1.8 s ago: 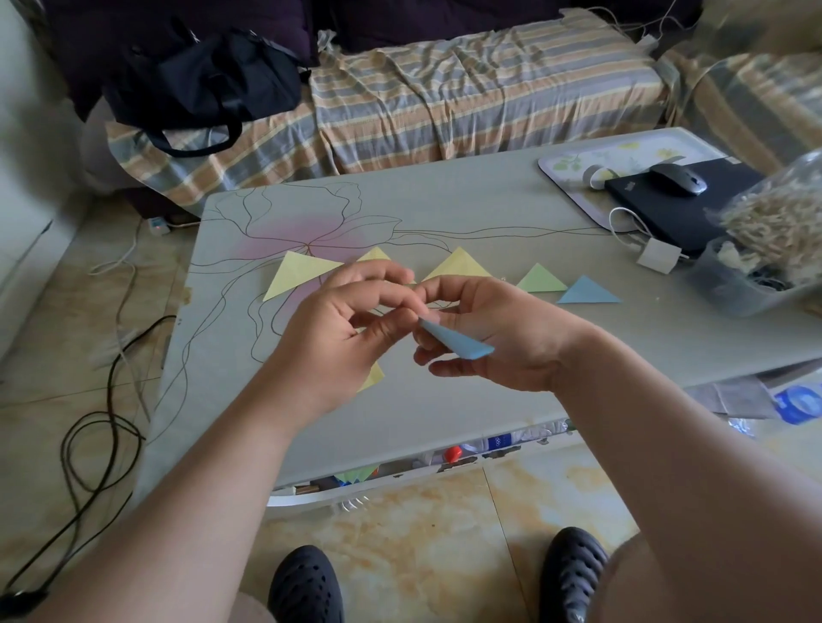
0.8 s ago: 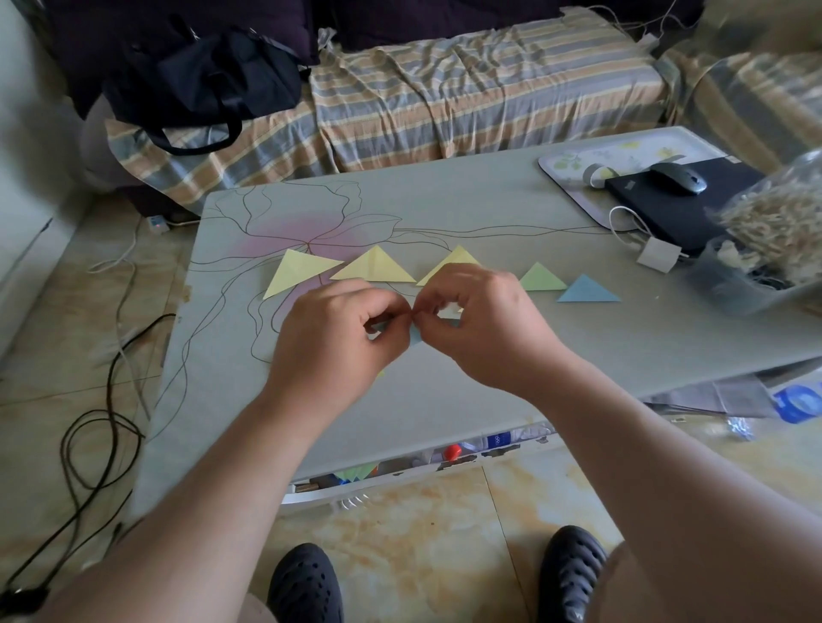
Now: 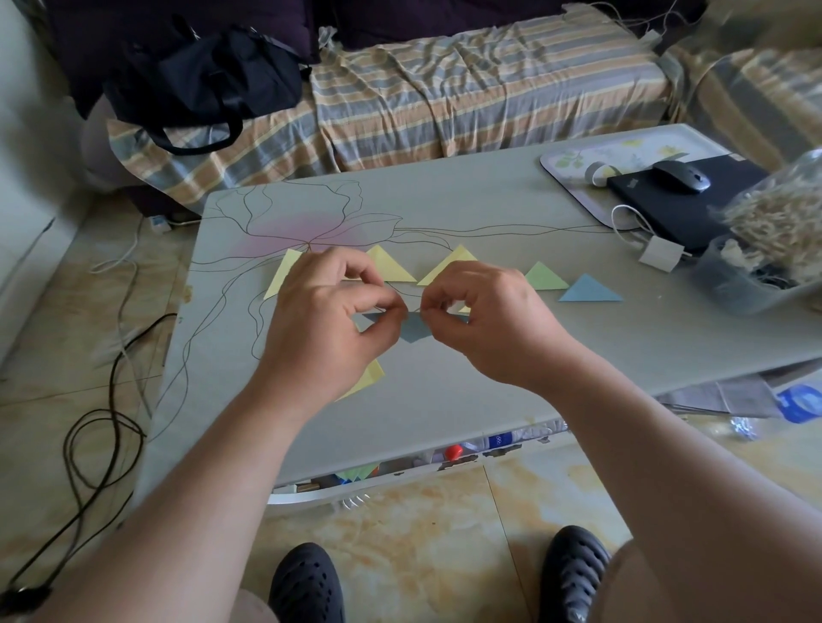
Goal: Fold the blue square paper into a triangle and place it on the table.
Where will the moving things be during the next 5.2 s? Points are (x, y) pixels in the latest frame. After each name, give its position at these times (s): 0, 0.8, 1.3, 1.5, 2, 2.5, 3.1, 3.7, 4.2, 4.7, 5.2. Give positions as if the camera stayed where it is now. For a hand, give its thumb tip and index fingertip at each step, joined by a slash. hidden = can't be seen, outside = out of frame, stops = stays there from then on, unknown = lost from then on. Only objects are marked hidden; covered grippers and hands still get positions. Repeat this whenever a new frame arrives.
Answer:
blue folded paper triangle: (412, 326) (403, 320) (380, 292) (405, 290) (417, 287) (423, 266) (415, 290) (429, 359) (436, 352) (415, 330) (409, 283)
left hand: (395, 304)/(398, 305) (382, 298)/(386, 301) (347, 282)/(355, 288) (368, 287)/(380, 293) (395, 308)/(407, 306) (392, 289)/(418, 306) (373, 307)/(377, 315) (396, 317)/(400, 322) (402, 311)/(413, 312) (375, 300)/(384, 311) (373, 282)/(378, 286)
right hand: (435, 313)/(431, 318) (441, 311)/(439, 316) (472, 283)/(471, 287) (446, 299)/(445, 298) (414, 304)/(418, 310) (417, 294)/(437, 306) (444, 282)/(452, 248) (411, 323)/(413, 326) (425, 311)/(427, 320) (437, 305)/(437, 319) (424, 295)/(424, 303)

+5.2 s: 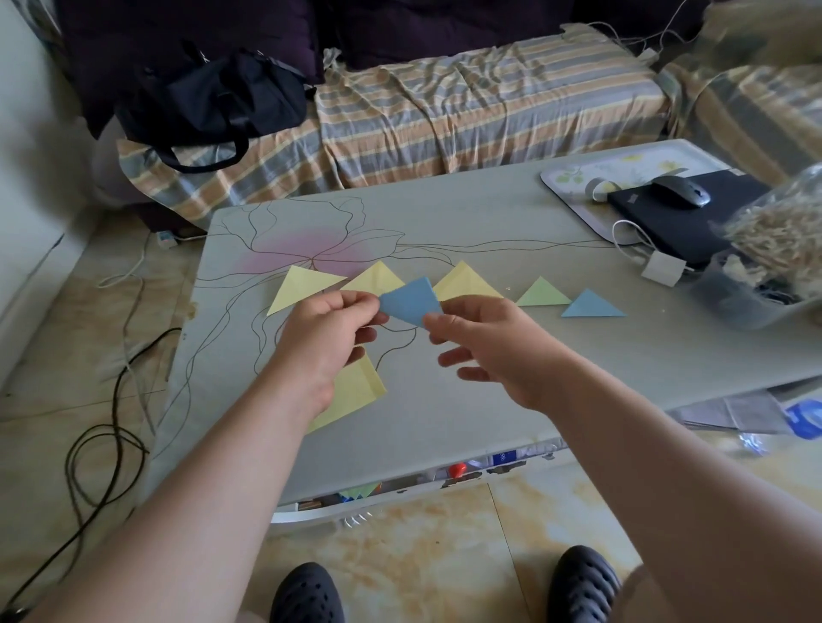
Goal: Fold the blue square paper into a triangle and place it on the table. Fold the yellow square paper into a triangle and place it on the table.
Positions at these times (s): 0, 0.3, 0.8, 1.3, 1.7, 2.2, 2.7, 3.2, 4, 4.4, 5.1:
blue folded paper triangle: (411, 302) (438, 376) (419, 375) (450, 341) (496, 293) (446, 330) (427, 314) (419, 308) stops
yellow square paper: (349, 392) (349, 392) (349, 392) (349, 392) (349, 392) (349, 392) (349, 392) (349, 392) (342, 335) (386, 260) (421, 238)
left hand: (375, 300)/(380, 305) (405, 336)/(412, 336) (410, 331)/(419, 337) (431, 339)/(433, 346) (412, 343)/(410, 362) (423, 342)/(429, 326) (408, 327)/(398, 320) (420, 342)/(426, 315) (343, 346)/(327, 319) (377, 304)/(377, 280) (339, 237)/(366, 240)
right hand: (426, 314)/(426, 321) (418, 342)/(422, 345) (414, 330)/(418, 342) (456, 297)/(460, 303) (515, 264)/(526, 268) (463, 325)/(461, 324) (461, 372)/(451, 341) (450, 382)/(438, 354) (421, 366)/(416, 327) (425, 348)/(399, 290) (458, 274)/(427, 290)

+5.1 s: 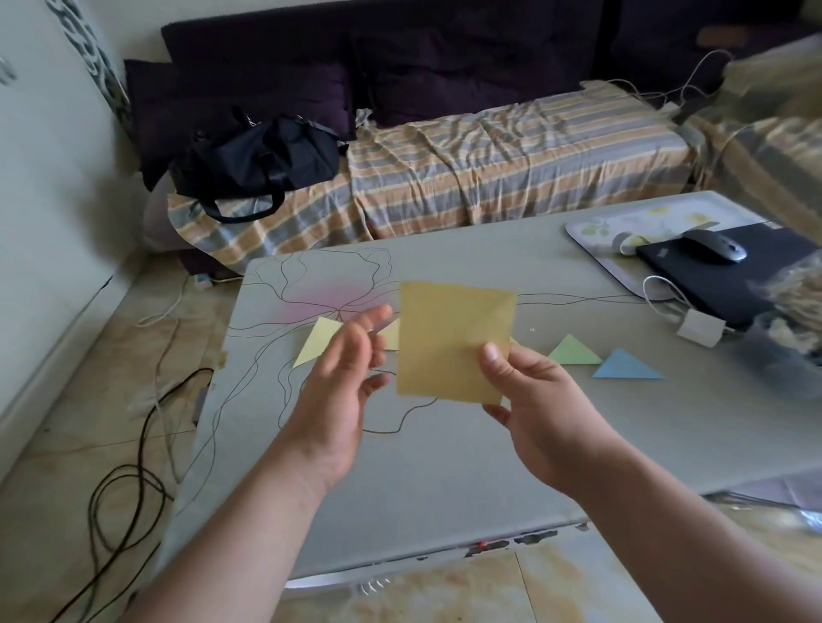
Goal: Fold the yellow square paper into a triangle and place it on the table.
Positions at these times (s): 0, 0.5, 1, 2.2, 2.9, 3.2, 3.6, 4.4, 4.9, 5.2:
yellow square paper: (455, 342) (441, 368) (422, 370) (407, 396) (416, 410) (422, 424) (417, 410) (428, 399) stops
left hand: (371, 321)/(394, 309) (422, 389)/(423, 360) (399, 353)/(363, 316) (384, 347)/(390, 350) (430, 395)/(423, 350) (431, 371)/(441, 379) (423, 374)/(419, 366) (438, 369)/(425, 356) (427, 370)/(423, 359) (422, 368)/(416, 356)
right hand: (487, 350)/(455, 360) (465, 373)/(451, 374) (462, 384)/(470, 375) (430, 447)/(425, 429) (430, 416)/(448, 417) (430, 420)/(467, 422) (447, 408)/(466, 396) (444, 384)/(458, 338) (442, 384)/(457, 350) (474, 354)/(489, 346)

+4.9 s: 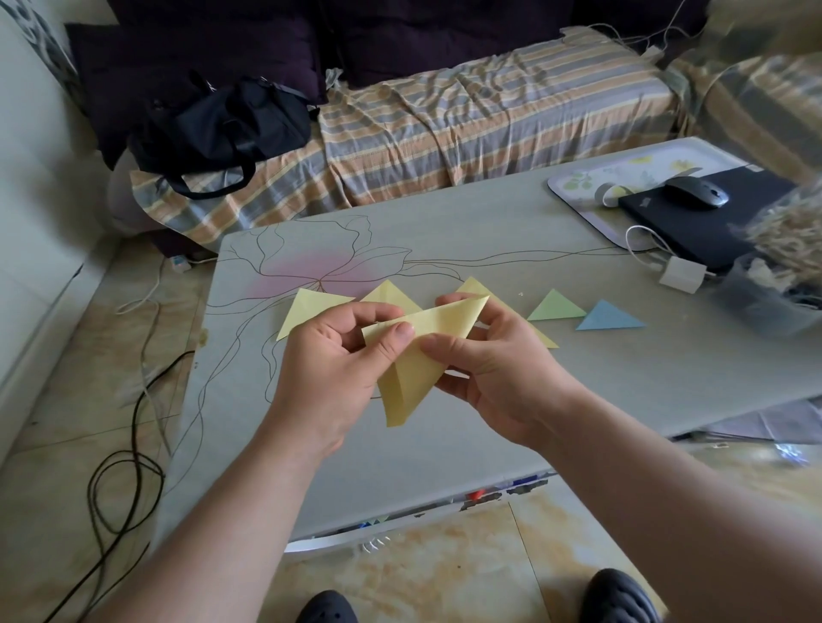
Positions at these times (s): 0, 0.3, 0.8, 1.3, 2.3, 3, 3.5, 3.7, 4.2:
yellow square paper: (414, 358) (412, 356) (413, 349) (414, 347) (424, 355) (418, 341) (409, 335) (408, 336) (400, 332)
left hand: (406, 327)/(401, 316) (400, 326)/(394, 313) (400, 320)/(395, 314) (401, 323)/(394, 312) (411, 321)/(410, 318) (402, 309)/(397, 304) (391, 305)/(388, 301) (390, 304)/(386, 300) (371, 303)/(367, 299)
right hand: (421, 341)/(436, 305) (453, 308)/(468, 298) (461, 306)/(479, 286) (477, 300)/(487, 274) (425, 327)/(435, 295) (428, 337)/(433, 310) (416, 344)/(425, 363) (412, 344)/(425, 372) (401, 367)/(417, 401)

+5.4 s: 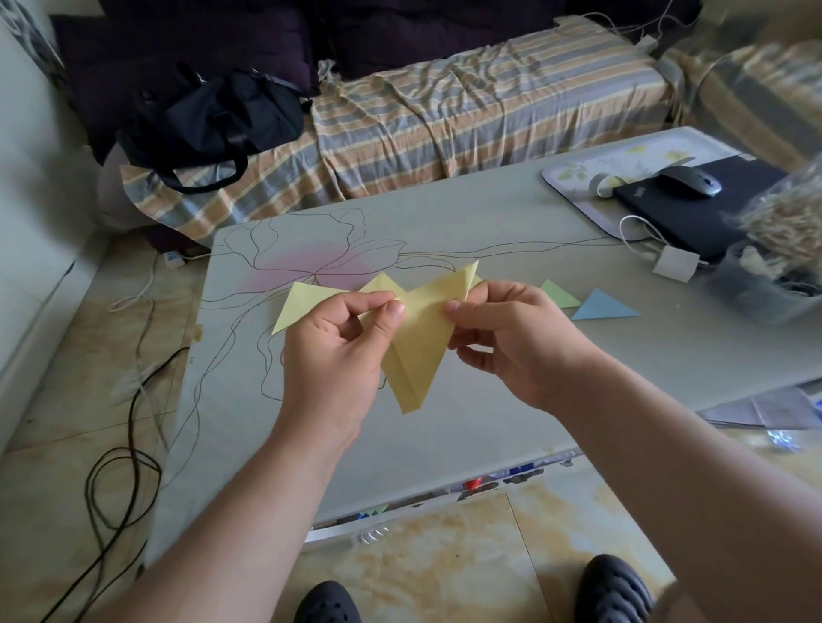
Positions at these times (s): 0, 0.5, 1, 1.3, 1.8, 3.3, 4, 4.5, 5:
yellow square paper: (420, 334) (418, 333) (416, 336) (417, 342) (414, 327) (409, 347) (391, 335) (412, 357) (420, 363)
left hand: (398, 300)/(395, 292) (397, 305)/(398, 306) (392, 303)/(393, 305) (402, 305)/(398, 301) (385, 309)/(385, 308) (413, 308)/(414, 311) (380, 296)/(378, 298) (410, 319)/(416, 319) (407, 312)/(408, 320)
right hand: (441, 311)/(470, 318) (460, 286)/(476, 298) (453, 282)/(464, 301) (467, 269)/(467, 293) (430, 309)/(438, 321) (428, 320)/(431, 333) (444, 313)/(445, 327) (429, 320)/(429, 328) (430, 324)/(438, 340)

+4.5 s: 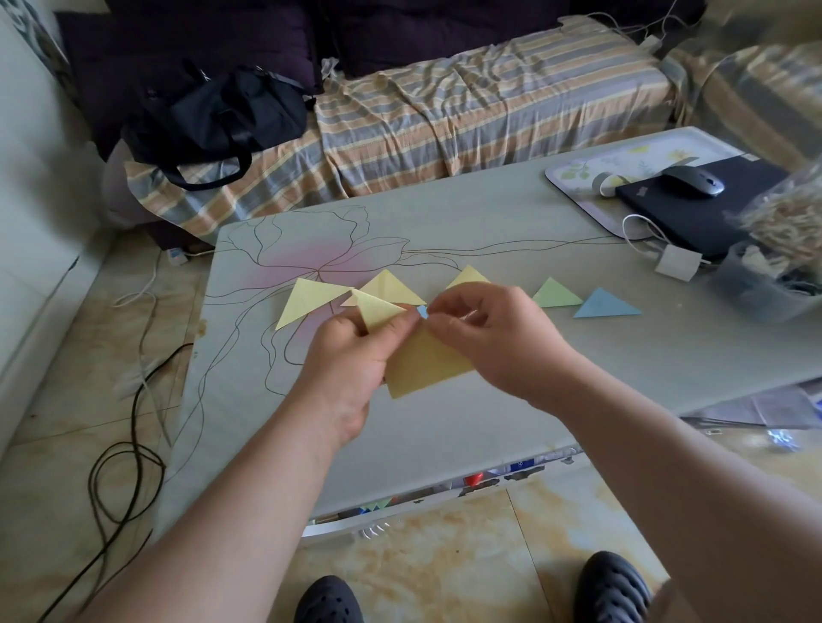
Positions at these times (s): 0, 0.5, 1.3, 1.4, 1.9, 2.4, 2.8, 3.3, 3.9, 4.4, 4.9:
yellow square paper: (416, 352) (425, 357) (420, 348) (418, 335) (389, 300) (394, 301) (393, 289) (406, 278) (403, 267) (398, 266) (395, 272)
left hand: (415, 314)/(421, 314) (412, 306)/(413, 315) (354, 280)/(391, 294) (382, 288)/(412, 306) (382, 300)/(387, 299) (395, 312)/(396, 300) (396, 321)/(398, 293) (395, 287)/(403, 291) (418, 313)/(408, 304) (393, 310)/(383, 311) (388, 310)/(370, 309)
right hand: (434, 315)/(434, 322) (435, 319)/(442, 335) (435, 316)/(433, 333) (437, 310)/(436, 326) (434, 342)/(423, 311) (427, 344)/(428, 322) (426, 324)/(439, 317) (436, 305)/(458, 307) (435, 300)/(457, 302) (441, 291)/(454, 299) (444, 299)/(469, 296)

